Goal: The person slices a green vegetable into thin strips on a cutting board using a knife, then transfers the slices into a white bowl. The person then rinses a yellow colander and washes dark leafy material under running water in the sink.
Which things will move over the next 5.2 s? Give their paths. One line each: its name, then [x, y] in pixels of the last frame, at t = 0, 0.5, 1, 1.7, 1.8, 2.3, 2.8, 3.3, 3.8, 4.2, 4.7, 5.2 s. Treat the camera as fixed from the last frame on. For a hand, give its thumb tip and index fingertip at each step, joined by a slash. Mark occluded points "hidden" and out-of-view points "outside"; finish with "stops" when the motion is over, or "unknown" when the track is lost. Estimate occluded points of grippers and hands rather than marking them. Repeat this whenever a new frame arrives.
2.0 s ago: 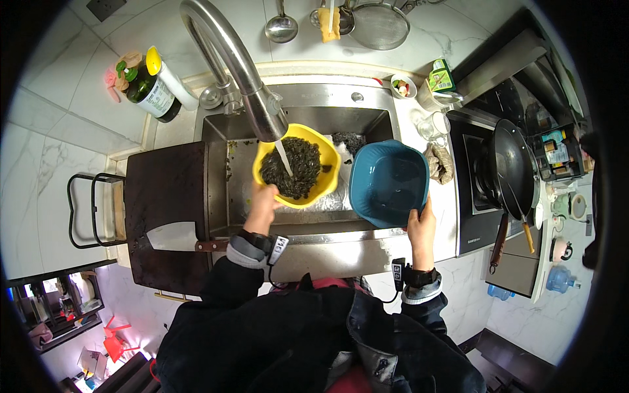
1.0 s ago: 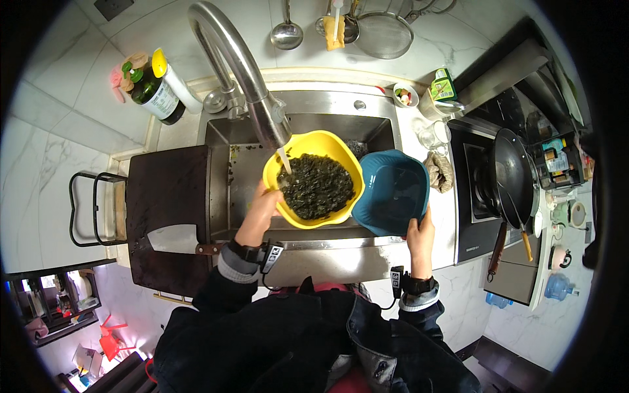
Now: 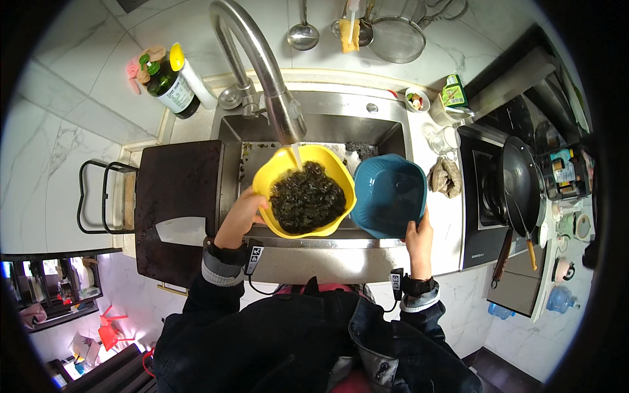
yellow plastic colander: [305, 192] [309, 174] [304, 167] stops
teal plastic basin: [388, 196] [355, 175] hidden hidden hidden hidden hidden hidden hidden hidden hidden hidden
dark green seaweed: [307, 197] [310, 178] [306, 169] [310, 174] [317, 174] [310, 176] [311, 177] [310, 179] [311, 179] [315, 176] [311, 179] [311, 180]
left hand: [266, 202]/[271, 187] [271, 179]/[268, 158] [270, 169]/[271, 163] [292, 181]/[276, 154] [308, 197]/[305, 158] [299, 158]/[302, 154] [306, 159]/[307, 149] [304, 154]/[306, 146] [309, 165]/[311, 158] [300, 189]/[298, 164] [302, 158]/[303, 153] [302, 158]/[304, 155]
right hand: [412, 224]/[421, 200] [348, 192]/[350, 178] [339, 192]/[341, 165] [336, 193]/[343, 173] [335, 193]/[342, 171] [332, 193]/[336, 174] [330, 193]/[334, 174] [329, 197]/[332, 178] [330, 197]/[334, 180] [333, 197]/[337, 179] [330, 198]/[333, 183] [329, 199]/[332, 182]

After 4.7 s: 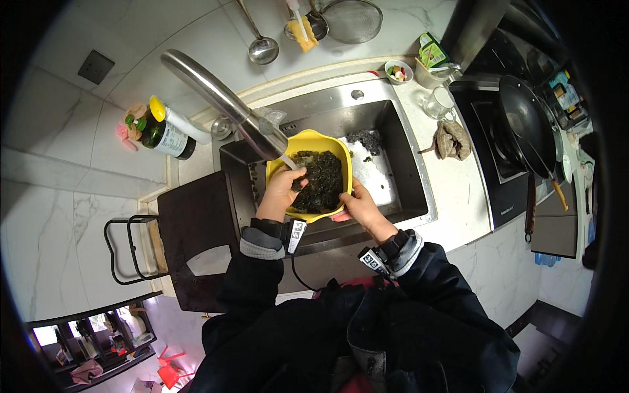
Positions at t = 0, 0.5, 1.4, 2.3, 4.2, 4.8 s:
left hand: [302, 165]/[302, 160] [302, 165]/[303, 162] [301, 167]/[303, 162] [316, 197]/[319, 187] [302, 186]/[301, 177] [298, 185]/[298, 175]

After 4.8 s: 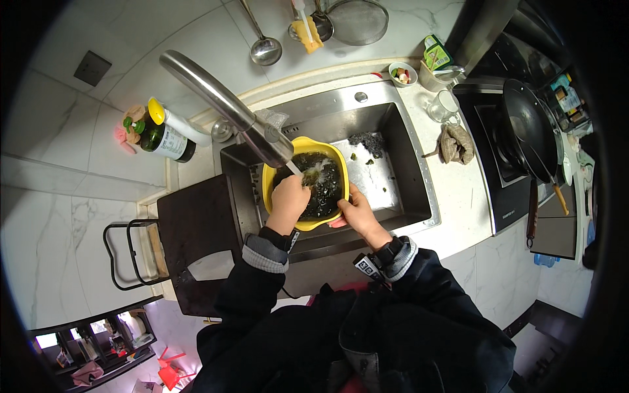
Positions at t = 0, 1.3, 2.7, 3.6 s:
yellow plastic colander: [306, 184] [313, 180] [365, 205] [384, 213]
dark green seaweed: [314, 187] [319, 185] [371, 207] [388, 212]
left hand: [301, 189]/[301, 179] [303, 156]/[311, 160] [356, 193]/[359, 178] [387, 218]/[388, 208]
right hand: [339, 202]/[339, 180] [346, 199]/[346, 180] [394, 232]/[397, 208] [413, 235]/[412, 209]

